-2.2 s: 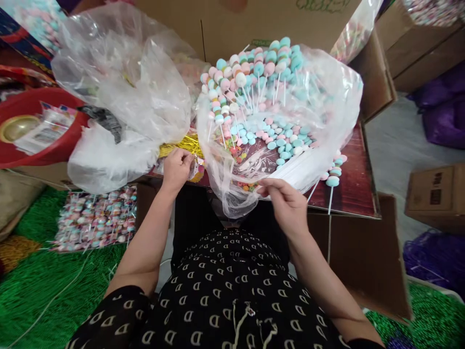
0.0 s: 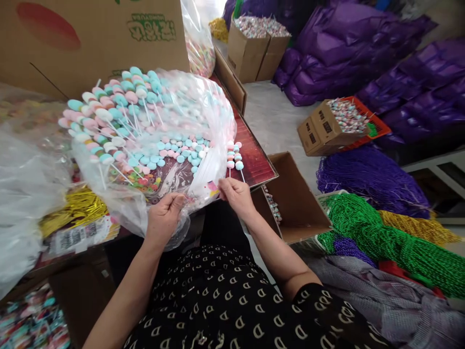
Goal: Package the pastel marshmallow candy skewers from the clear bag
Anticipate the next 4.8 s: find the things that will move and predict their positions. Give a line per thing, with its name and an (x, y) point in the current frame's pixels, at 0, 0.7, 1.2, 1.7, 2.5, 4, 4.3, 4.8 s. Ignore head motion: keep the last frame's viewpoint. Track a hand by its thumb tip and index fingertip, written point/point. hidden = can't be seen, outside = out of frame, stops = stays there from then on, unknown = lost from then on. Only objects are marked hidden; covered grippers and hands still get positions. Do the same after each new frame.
pastel marshmallow skewer with blue top: (238, 160) (250, 158) (237, 174) (220, 182) (196, 172) (211, 188) (213, 194) (219, 191)
clear printed candy wrapper: (195, 197) (172, 195) (172, 199) (178, 201) (188, 203) (164, 202) (169, 203) (172, 201)
left hand: (183, 195)/(184, 199) (163, 192)/(163, 199) (157, 198)/(160, 202) (163, 202)/(167, 203) (175, 204)/(178, 206) (149, 204)/(155, 205) (154, 204)/(159, 205) (156, 202)/(160, 205)
right hand: (221, 176)/(221, 191) (261, 171)/(257, 172) (253, 184)/(249, 184) (238, 190)/(233, 193) (216, 188)/(213, 191) (231, 196)/(229, 200) (235, 196)/(232, 200) (240, 194)/(237, 196)

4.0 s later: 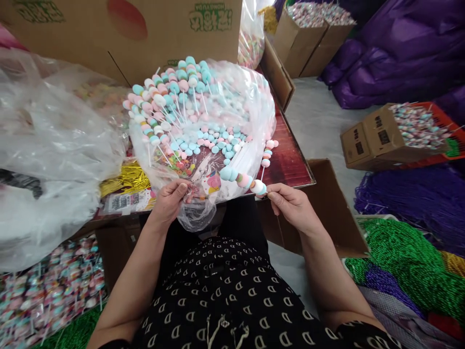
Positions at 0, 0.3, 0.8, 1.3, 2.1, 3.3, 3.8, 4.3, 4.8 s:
pastel marshmallow skewer with blue top: (246, 181) (246, 187) (253, 186) (226, 187) (214, 197) (242, 162) (233, 156) (215, 175) (222, 170)
clear printed candy wrapper: (199, 186) (202, 188) (204, 186) (219, 168) (211, 180) (216, 191) (210, 190) (214, 199) (212, 194)
left hand: (188, 185)/(190, 188) (190, 186)/(192, 188) (192, 185)/(193, 188) (212, 182)/(212, 172) (207, 183)/(210, 177) (207, 190)/(204, 197) (196, 188)/(198, 191) (207, 194)/(209, 198) (203, 187)/(202, 190)
right hand: (267, 192)/(261, 196) (269, 194)/(264, 197) (275, 192)/(269, 194) (249, 201)/(245, 204) (221, 215)/(215, 222) (228, 179)/(234, 193) (236, 178)/(235, 190) (222, 200)/(225, 198) (223, 194)/(225, 192)

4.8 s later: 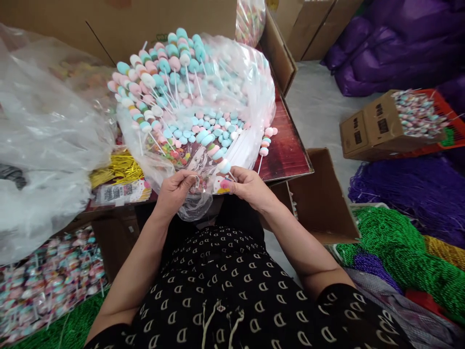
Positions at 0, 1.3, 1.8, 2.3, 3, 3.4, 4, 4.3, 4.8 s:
pastel marshmallow skewer with blue top: (217, 157) (222, 165) (220, 171) (244, 164) (249, 182) (248, 183) (247, 184) (244, 186) (244, 183)
clear printed candy wrapper: (208, 183) (207, 181) (206, 181) (195, 175) (204, 179) stops
left hand: (198, 176)/(198, 180) (198, 177)/(199, 183) (199, 175)/(200, 182) (184, 172)/(184, 176) (192, 173)/(190, 178) (191, 175)/(190, 180) stops
right hand: (218, 182)/(221, 181) (223, 192)/(221, 184) (221, 185)/(227, 194) (254, 183)/(252, 193) (270, 188)/(263, 191) (270, 184)/(268, 188) (267, 186)/(266, 190) (264, 188)/(263, 192) (261, 188)/(259, 191)

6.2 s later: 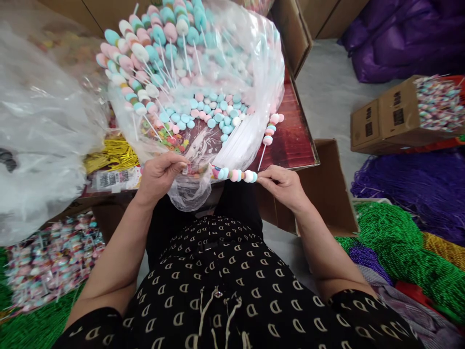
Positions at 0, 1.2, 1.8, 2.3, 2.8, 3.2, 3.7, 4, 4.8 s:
pastel marshmallow skewer with blue top: (237, 175) (214, 167) (193, 165) (193, 160) (192, 166) (190, 165) (185, 164) (187, 159) (188, 158)
clear printed candy wrapper: (198, 171) (184, 160) (158, 139) (158, 135) (153, 141) (149, 145) (144, 134) (158, 139) (166, 146)
left hand: (186, 164)/(187, 166) (122, 125)/(177, 122) (167, 130)/(176, 128) (197, 157)/(200, 148) (174, 138)/(181, 142) (187, 149)/(195, 155) (159, 147)/(166, 118) (175, 132)/(183, 145) (189, 161)/(192, 149)
right hand: (255, 178)/(254, 182) (236, 177)/(234, 178) (217, 181)/(218, 185) (214, 179)/(212, 180) (215, 183)/(210, 184) (214, 180)/(210, 192) (209, 180)/(205, 190) (210, 178)/(209, 183) (207, 180)/(203, 179)

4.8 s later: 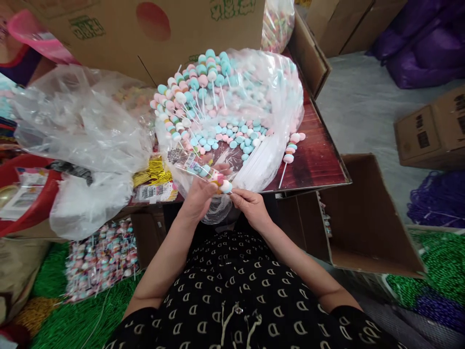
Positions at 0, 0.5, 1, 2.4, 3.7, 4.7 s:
pastel marshmallow skewer with blue top: (213, 176) (209, 182) (209, 181) (221, 171) (207, 158) (206, 167)
clear printed candy wrapper: (197, 168) (197, 176) (200, 176) (220, 163) (200, 149) (202, 161)
left hand: (215, 181)/(217, 169) (206, 166)/(210, 173) (196, 162)/(203, 164) (231, 186)/(227, 187) (220, 175)/(218, 172) (218, 174)/(215, 169)
right hand: (229, 196)/(225, 194) (228, 197)/(224, 200) (227, 195)/(222, 196) (231, 180)/(224, 179) (229, 192)/(222, 188) (228, 196)/(223, 190)

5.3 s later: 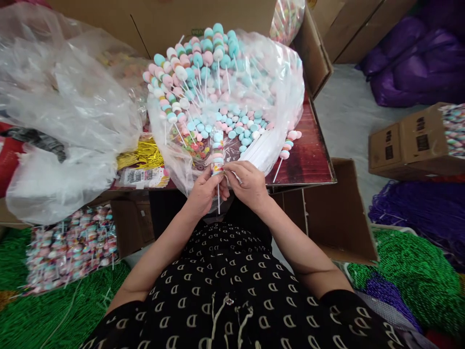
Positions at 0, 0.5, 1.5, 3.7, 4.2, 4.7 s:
pastel marshmallow skewer with blue top: (217, 155) (221, 159) (227, 160) (225, 168) stops
clear printed candy wrapper: (217, 149) (221, 152) (229, 156) (226, 163) stops
left hand: (226, 174)/(224, 173) (230, 175)/(227, 174) (227, 173)/(227, 168) (225, 177)/(224, 163) unknown
right hand: (227, 170)/(219, 169) (228, 170)/(222, 171) (231, 172)/(226, 175) (234, 176)/(230, 177) (232, 173)/(227, 171) (232, 174)/(227, 173)

